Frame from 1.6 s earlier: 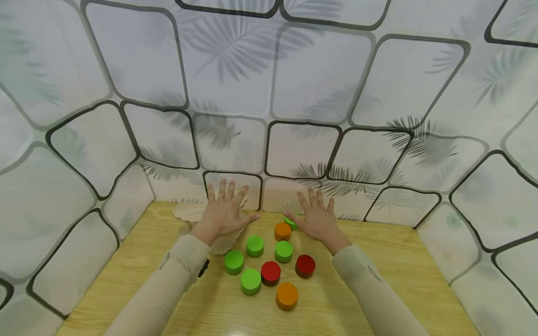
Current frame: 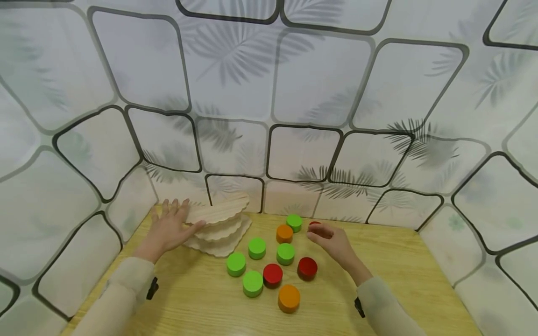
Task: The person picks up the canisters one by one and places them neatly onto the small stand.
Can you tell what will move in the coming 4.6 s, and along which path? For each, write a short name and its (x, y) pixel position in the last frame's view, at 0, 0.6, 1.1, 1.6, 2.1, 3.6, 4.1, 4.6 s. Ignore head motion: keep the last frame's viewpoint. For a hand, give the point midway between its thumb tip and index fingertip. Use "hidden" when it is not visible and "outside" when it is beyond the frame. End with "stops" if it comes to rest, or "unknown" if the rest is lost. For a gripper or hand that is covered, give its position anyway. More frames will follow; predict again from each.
red round canister: (307, 268) (307, 268) (307, 268) (306, 268) (307, 269) (257, 224) (234, 216) (222, 210)
right hand: (308, 231) (311, 248) (310, 256) (309, 261) (308, 264) (258, 221) (233, 214) (219, 210)

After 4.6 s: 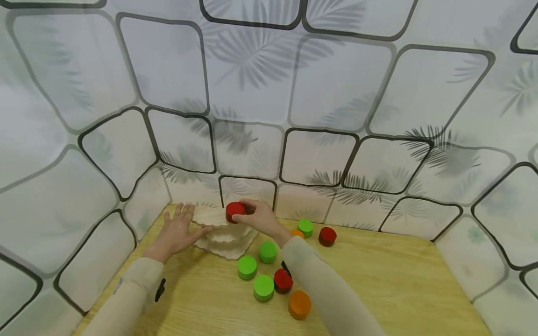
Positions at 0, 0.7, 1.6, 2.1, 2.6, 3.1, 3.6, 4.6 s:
red round canister: (235, 212) (215, 209) (204, 206) stops
right hand: (232, 211) (216, 206) (204, 203) (204, 202) (210, 197) (230, 201) (265, 217) (292, 244)

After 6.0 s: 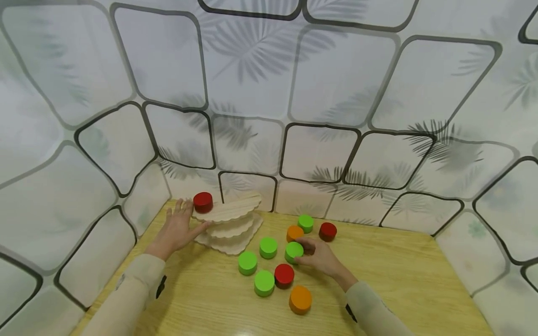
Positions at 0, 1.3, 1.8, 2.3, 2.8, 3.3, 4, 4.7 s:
green round canister: (294, 252) (287, 241) (273, 231) (260, 218) (248, 208) (230, 206) (223, 205) (221, 205)
right hand: (294, 249) (286, 239) (273, 229) (257, 218) (245, 207) (229, 206) (221, 205) (219, 205)

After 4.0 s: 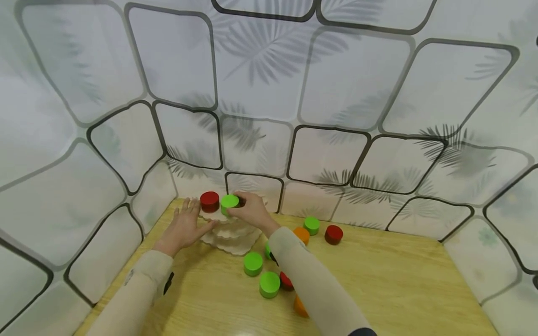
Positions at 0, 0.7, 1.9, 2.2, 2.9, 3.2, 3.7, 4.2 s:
right hand: (228, 205) (226, 205) (250, 201) (265, 207) (292, 221) (298, 226) (300, 229) (299, 233)

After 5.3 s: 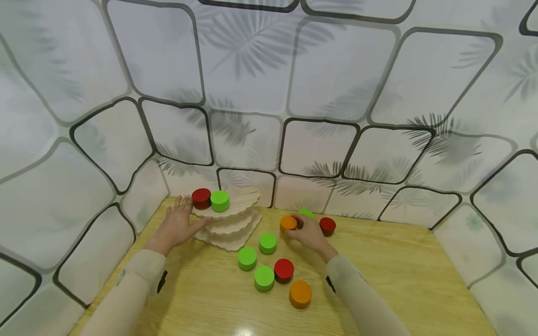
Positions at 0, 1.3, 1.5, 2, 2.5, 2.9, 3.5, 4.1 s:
orange round canister: (288, 225) (248, 198) (245, 198) (242, 198) stops
right hand: (287, 222) (246, 197) (243, 197) (241, 196) (239, 197) (238, 196) (238, 196) (252, 199)

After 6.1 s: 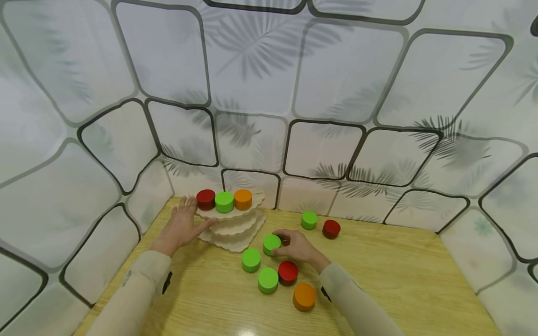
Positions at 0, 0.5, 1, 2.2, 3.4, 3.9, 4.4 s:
green round canister: (272, 245) (273, 238) (272, 228) (267, 197) (259, 193) stops
right hand: (272, 242) (272, 236) (272, 225) (265, 197) (256, 191) stops

